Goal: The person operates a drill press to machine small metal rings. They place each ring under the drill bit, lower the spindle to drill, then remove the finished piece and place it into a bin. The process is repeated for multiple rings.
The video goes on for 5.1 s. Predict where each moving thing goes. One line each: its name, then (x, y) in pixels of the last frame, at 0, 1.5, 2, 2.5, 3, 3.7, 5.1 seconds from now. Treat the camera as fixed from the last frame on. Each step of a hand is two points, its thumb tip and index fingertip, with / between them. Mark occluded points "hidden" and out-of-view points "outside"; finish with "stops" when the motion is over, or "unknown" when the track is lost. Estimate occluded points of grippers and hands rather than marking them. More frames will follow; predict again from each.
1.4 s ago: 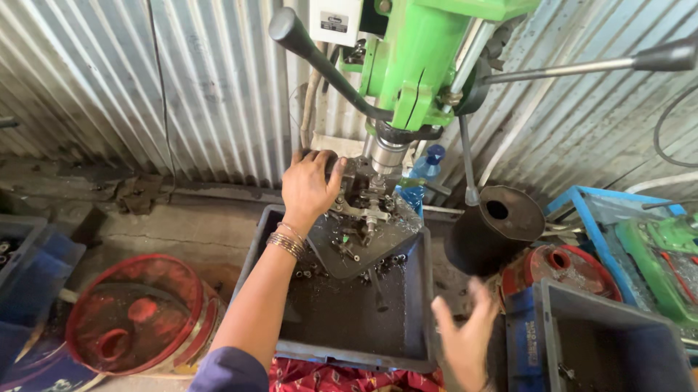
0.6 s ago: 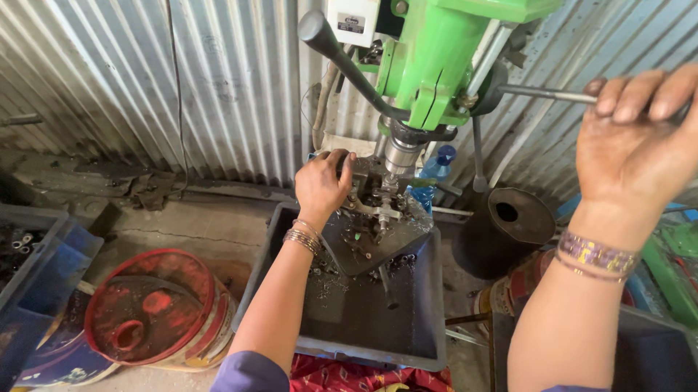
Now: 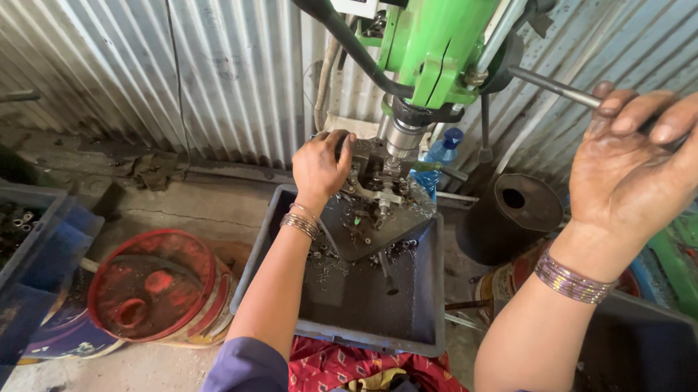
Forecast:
drill press feed handle: (587, 99) (576, 112) (575, 112) (572, 117) (571, 121) (567, 128) (586, 47)
left hand: (352, 136)/(346, 135) (346, 135)/(341, 135) (346, 136)/(342, 136) (346, 136)/(342, 135) (346, 136)/(341, 135) (345, 136)/(341, 135) (363, 174)/(380, 166)
right hand: (697, 130)/(672, 102) (673, 163)/(635, 151) (670, 167)/(627, 161) (668, 171)/(619, 171) (668, 175)/(613, 180) (671, 180)/(608, 193) outside/(679, 50)

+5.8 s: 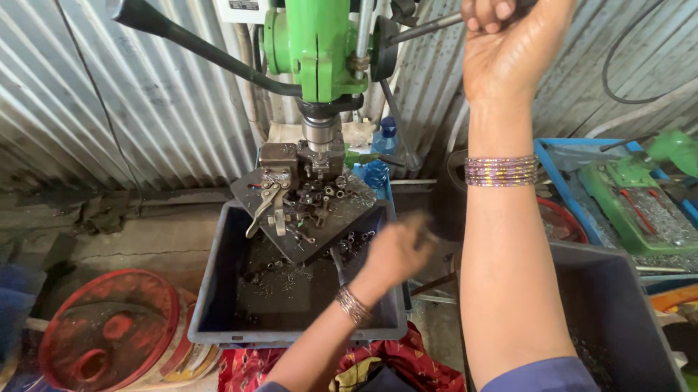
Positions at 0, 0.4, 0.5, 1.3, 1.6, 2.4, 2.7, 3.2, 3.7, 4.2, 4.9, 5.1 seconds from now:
drill press feed handle: (456, 20) (460, 17) (460, 17) (471, 16) (473, 16) (478, 15) (478, 19) (475, 67) (474, 71) (475, 75) (474, 79) (474, 81)
metal toggle clamp: (270, 205) (270, 205) (270, 205) (270, 205) (270, 205) (279, 199) (317, 194) stops
small metal ring: hidden hidden hidden (369, 188) (317, 188) hidden hidden hidden hidden hidden hidden hidden
left hand: (425, 245)/(419, 216) (344, 194)/(338, 178) (347, 192)/(340, 176) (368, 194)/(361, 182) (326, 187)/(324, 187) (297, 189)/(272, 170) (288, 145)/(259, 122) (286, 145)/(279, 141) (282, 143)/(278, 141) stops
right hand: outside/(520, 8) outside/(522, 6) outside/(523, 7) outside/(539, 24) outside/(536, 25) outside/(537, 27) outside/(538, 31) (585, 71)/(533, 103) (578, 96)/(527, 124) (576, 103)/(526, 129) (574, 107)/(523, 133) (571, 109)/(520, 136)

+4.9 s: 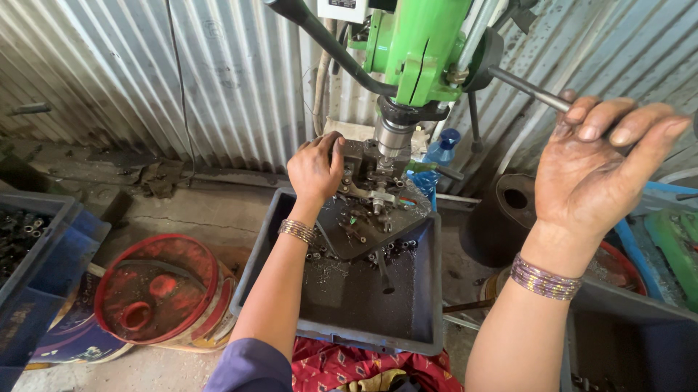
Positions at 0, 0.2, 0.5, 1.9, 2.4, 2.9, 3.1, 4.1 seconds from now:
drill press feed handle: (561, 105) (561, 107) (560, 108) (556, 114) (554, 117) (551, 120) (548, 122) (579, 46)
left hand: (340, 139)/(337, 136) (340, 139)/(337, 135) (340, 139)/(336, 135) (340, 140)/(336, 135) (340, 139)/(337, 135) (340, 139)/(337, 135) (340, 139)/(337, 135) (322, 149)/(305, 165)
right hand: (677, 150)/(606, 169) (673, 152)/(603, 171) (672, 155)/(600, 173) (663, 164)/(594, 182) (662, 166)/(592, 184) (657, 167)/(589, 185) (659, 169)/(587, 186) outside/(663, 41)

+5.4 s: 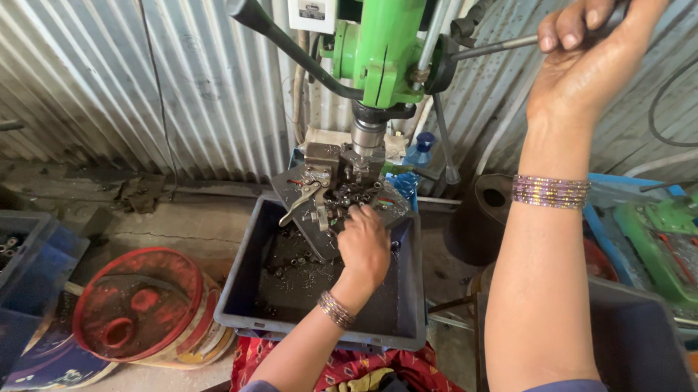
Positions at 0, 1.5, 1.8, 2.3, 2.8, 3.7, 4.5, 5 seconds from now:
drill press feed handle: (530, 41) (538, 43) (542, 46) (528, 90) (530, 93) (526, 100) (524, 107) (520, 111)
metal toggle clamp: (311, 200) (310, 200) (347, 199) stops
left hand: (388, 233)/(367, 219) (328, 190)/(327, 174) (322, 147)/(306, 133) (325, 146)/(315, 145) (322, 145)/(317, 144) (318, 144)/(316, 142) stops
right hand: outside/(601, 32) (655, 7)/(606, 34) (655, 11)/(605, 40) (633, 95)/(584, 118) (618, 118)/(570, 140) (612, 135)/(564, 156) (614, 145)/(564, 167) (616, 152)/(564, 172)

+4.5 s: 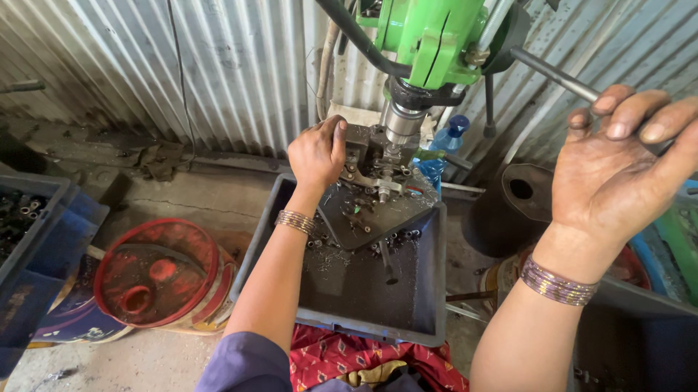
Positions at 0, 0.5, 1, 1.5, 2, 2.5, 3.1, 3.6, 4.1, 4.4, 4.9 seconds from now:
drill press feed handle: (586, 93) (580, 98) (581, 101) (578, 104) (568, 110) (546, 124) (619, 30) (611, 30) (606, 26) (599, 26) (596, 27)
small metal ring: hidden hidden hidden hidden hidden hidden (383, 175) (408, 196) hidden hidden hidden
small metal ring: hidden hidden hidden hidden hidden hidden hidden hidden hidden (347, 219) (351, 233)
left hand: (342, 122)/(340, 120) (342, 123)/(340, 120) (344, 125)/(343, 123) (344, 124)/(341, 120) (344, 124)/(342, 122) (345, 125)/(335, 122) (381, 188)/(388, 175) (388, 187)/(407, 179) (386, 240)/(383, 216) (352, 237)/(352, 212) (359, 242)/(349, 230)
right hand: (693, 143)/(624, 164) (694, 151)/(623, 170) (691, 153)/(620, 175) (686, 159)/(616, 179) (678, 167)/(608, 187) (640, 169)/(582, 193) outside/(693, 34) outside/(692, 37) outside/(685, 40) outside/(683, 39) outside/(681, 40)

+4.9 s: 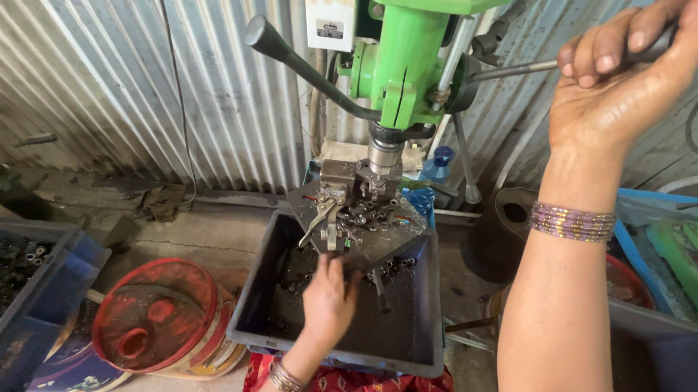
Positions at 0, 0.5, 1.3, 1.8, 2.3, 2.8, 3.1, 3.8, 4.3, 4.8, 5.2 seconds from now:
drill press feed handle: (551, 65) (548, 68) (557, 69) (556, 80) (543, 111) (538, 116) (540, 118) (537, 120) (535, 121) (533, 122) (531, 126)
metal toggle clamp: (324, 220) (324, 220) (328, 212) (361, 213) stops
small metal ring: (347, 265) (367, 207) hidden hidden hidden hidden hidden hidden hidden hidden hidden
left hand: (355, 273)/(344, 261) (370, 208)/(365, 196) (345, 200)/(340, 185) (345, 163)/(331, 158) (335, 159)/(332, 156) stops
right hand: (694, 24)/(626, 73) (696, 33)/(622, 77) (693, 37)/(620, 83) (689, 67)/(618, 106) (667, 136)/(598, 160) (653, 144)/(589, 166) (650, 146)/(589, 168) (643, 145)/(585, 167) (634, 144)/(581, 165) (638, 143)/(579, 166) (633, 151)/(579, 166)

